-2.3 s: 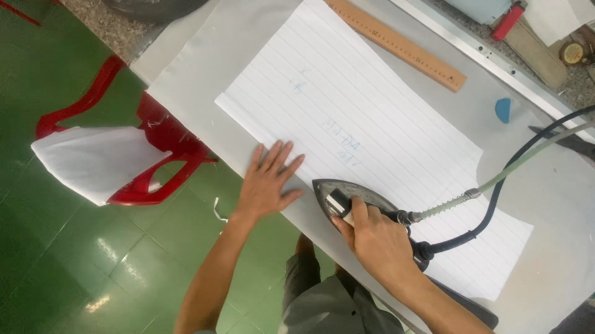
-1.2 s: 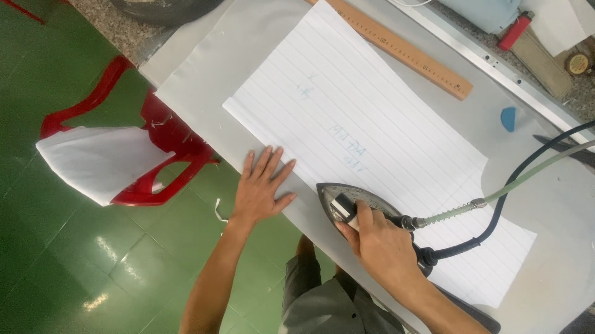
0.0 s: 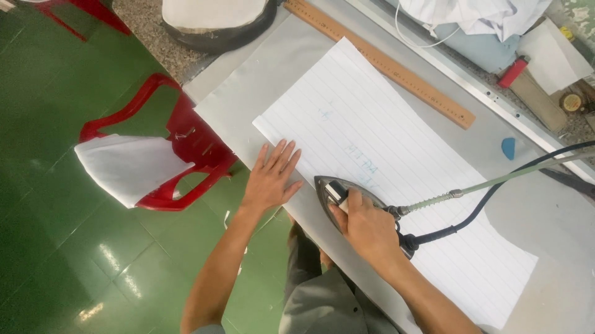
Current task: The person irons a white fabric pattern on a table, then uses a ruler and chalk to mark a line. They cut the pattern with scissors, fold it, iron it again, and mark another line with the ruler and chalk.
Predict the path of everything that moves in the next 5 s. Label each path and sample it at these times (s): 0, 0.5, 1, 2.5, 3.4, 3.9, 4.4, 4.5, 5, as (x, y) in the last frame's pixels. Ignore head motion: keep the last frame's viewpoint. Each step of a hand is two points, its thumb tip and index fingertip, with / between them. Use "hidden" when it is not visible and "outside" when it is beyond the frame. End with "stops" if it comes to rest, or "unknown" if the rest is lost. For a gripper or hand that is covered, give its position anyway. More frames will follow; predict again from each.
steam iron with hose: (360, 211) (360, 207) (350, 197) (329, 175) (327, 172) (319, 167) stops
left hand: (305, 181)/(303, 150) (306, 186)/(306, 152) (305, 183)/(305, 151) (272, 155)/(272, 124) (276, 164)/(274, 133) (280, 160)/(278, 127) stops
right hand: (334, 210)/(353, 200) (332, 209)/(353, 196) (322, 198)/(345, 188) (303, 174)/(322, 166) (298, 175)/(319, 163) (293, 166)/(314, 157) stops

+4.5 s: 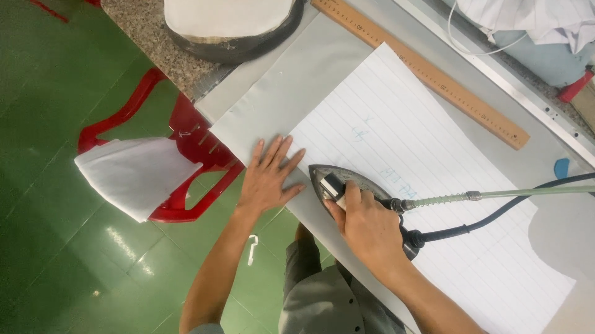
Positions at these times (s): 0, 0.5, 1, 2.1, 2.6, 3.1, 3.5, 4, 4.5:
steam iron with hose: (360, 204) (358, 203) (339, 182) (323, 181) (321, 182) (323, 177) (312, 166) (305, 163) (308, 162)
black rectangular block: outside outside outside outside (443, 303) (400, 253) (376, 241) (354, 226) (359, 236)
left hand: (306, 184)/(307, 150) (306, 182)/(307, 150) (285, 161)/(292, 137) (348, 210)/(288, 192) (489, 328)/(471, 330) (395, 255)/(379, 249) (371, 243)/(373, 227) (364, 231)/(362, 232) (369, 248)/(383, 221)
right hand: (331, 205)/(352, 190) (330, 204)/(351, 190) (308, 181)/(332, 174) (291, 167)/(309, 165) (295, 168)/(307, 162) (289, 165)/(308, 161) (280, 153)/(298, 151) (270, 148)/(292, 146) (270, 147)/(294, 142)

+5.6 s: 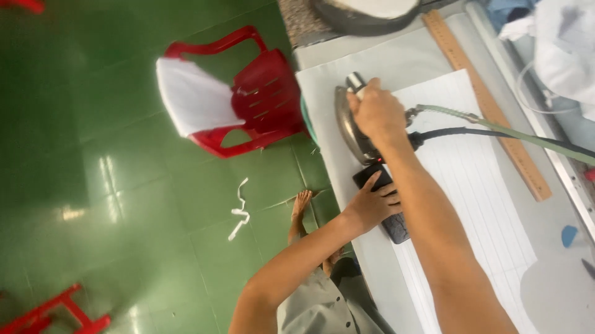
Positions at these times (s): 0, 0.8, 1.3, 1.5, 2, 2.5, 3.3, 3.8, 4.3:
steam iron with hose: (372, 122) (495, 146) (434, 258) outside outside outside (474, 229) (439, 97) (495, 107)
black rectangular block: (384, 204) (372, 123) (380, 144) (403, 215) outside (450, 313) (363, 114) (363, 118) (401, 105)
left hand: (374, 215)/(400, 210) (340, 146)/(376, 142) (350, 156)/(383, 150) (369, 217)/(402, 214) outside (414, 302)/(446, 293) (357, 129)/(359, 106) (350, 149)/(368, 129) (383, 134)/(402, 119)
right hand: (345, 102)/(371, 92) (441, 136)/(464, 144) (382, 239)/(403, 241) (419, 302)/(439, 305) outside outside (439, 213)/(449, 203) (393, 89)/(414, 96) (457, 89)/(470, 104)

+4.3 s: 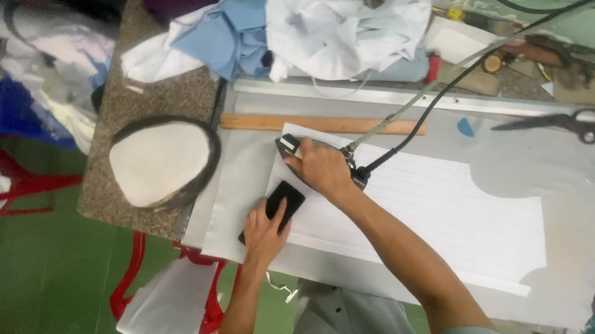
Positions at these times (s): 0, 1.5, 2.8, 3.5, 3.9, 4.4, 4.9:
steam iron with hose: (318, 162) (519, 226) (538, 255) outside outside stops
black rectangular block: (272, 212) (441, 219) (429, 235) (584, 237) (589, 240) stops
left hand: (289, 218)/(286, 200) (465, 241)/(481, 224) (442, 259)/(463, 232) outside (488, 270)/(483, 244) (356, 245)/(347, 221) (276, 223)/(260, 229)
right hand: (288, 159)/(307, 153) (574, 222)/(578, 229) (586, 265)/(593, 267) outside (545, 265)/(578, 249) (431, 241)/(435, 220) (422, 232)/(426, 214)

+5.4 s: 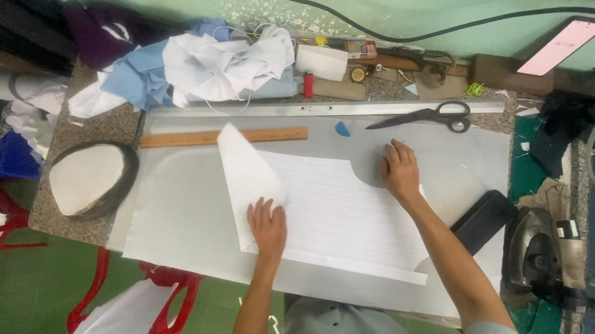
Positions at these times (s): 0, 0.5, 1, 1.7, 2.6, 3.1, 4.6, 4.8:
steam iron with hose: (537, 255) (537, 255) (537, 255) (532, 251) (362, 216) (331, 175) (331, 238) (344, 243)
white striped fabric piece: (316, 209) (337, 214) stops
black rectangular block: (482, 225) (482, 225) (482, 225) (484, 219) (268, 218) (267, 216) (254, 279) (271, 262)
left hand: (280, 210)/(280, 208) (337, 249)/(334, 244) (297, 251)/(282, 227) (508, 260)/(484, 220) (284, 226)/(268, 217) (279, 223)/(265, 210) (268, 287)/(251, 276) (284, 271)/(271, 258)
right hand: (386, 158)/(388, 146) (392, 189)/(393, 176) (329, 273)/(337, 244) (539, 283)/(589, 276) (343, 213)/(357, 196) (309, 154)/(326, 160) (303, 265)/(313, 246) (318, 264)/(329, 252)

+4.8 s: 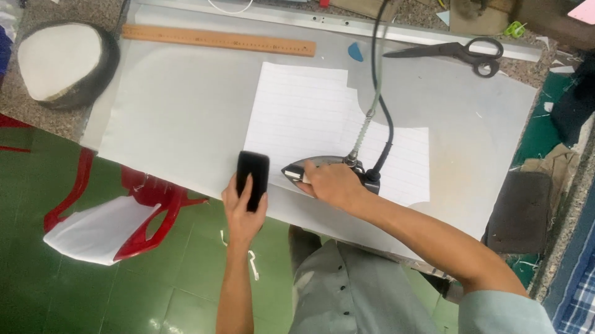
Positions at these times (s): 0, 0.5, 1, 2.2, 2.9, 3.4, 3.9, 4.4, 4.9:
steam iron with hose: (330, 175) (410, 205) (548, 231) (532, 219) stops
black rectangular block: (251, 183) (336, 172) (467, 194) (480, 177) stops
wooden ruler: (219, 40) (219, 40) (219, 40) (219, 40) (213, 49) (252, 129) (263, 207) (269, 183) (300, 167)
blue tailor's chalk: (355, 52) (355, 52) (355, 52) (346, 54) (381, 143) (377, 194) (377, 204) (449, 197) (393, 185)
left hand: (263, 193)/(251, 175) (333, 185)/(337, 164) (456, 209)/(461, 189) (280, 174)/(273, 161) (241, 53)/(235, 46) (249, 116)/(245, 110) (260, 193)/(264, 193) (269, 174)/(270, 181) (301, 177)/(304, 179)
right hand: (300, 187)/(314, 178) (380, 203)/(392, 202) (567, 207)/(570, 217) (339, 58)/(353, 55) (378, 145)/(383, 149) (374, 195)/(380, 198) (373, 207)/(379, 207) (445, 197)/(444, 202) (388, 190)/(394, 188)

